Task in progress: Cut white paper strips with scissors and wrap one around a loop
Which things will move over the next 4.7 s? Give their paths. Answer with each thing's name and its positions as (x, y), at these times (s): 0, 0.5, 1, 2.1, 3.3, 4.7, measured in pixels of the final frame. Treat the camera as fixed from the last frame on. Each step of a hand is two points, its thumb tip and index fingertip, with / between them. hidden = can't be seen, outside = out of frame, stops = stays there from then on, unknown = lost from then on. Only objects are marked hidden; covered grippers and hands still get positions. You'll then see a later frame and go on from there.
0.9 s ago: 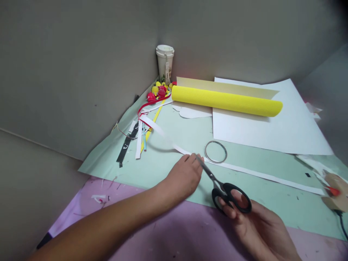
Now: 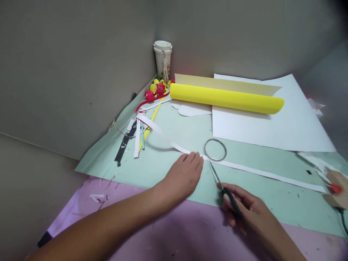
black-handled scissors: (223, 189) (221, 188) (219, 185) (236, 143) (223, 132) (223, 132)
metal ring: (215, 150) (215, 150) (215, 150) (215, 150) (231, 127) (230, 127)
long white paper strip with red side: (206, 158) (205, 158) (205, 158) (207, 160) (200, 157) (198, 156)
left hand: (195, 171)/(203, 160) (196, 171)/(203, 159) (195, 172)/(203, 159) (195, 171)/(206, 160) (192, 175)/(202, 165) (189, 156)/(193, 155)
right hand: (222, 193)/(217, 187) (220, 191)/(215, 187) (218, 187)/(213, 185) (237, 151)/(235, 141) (227, 140)/(225, 136) (207, 157)/(203, 156)

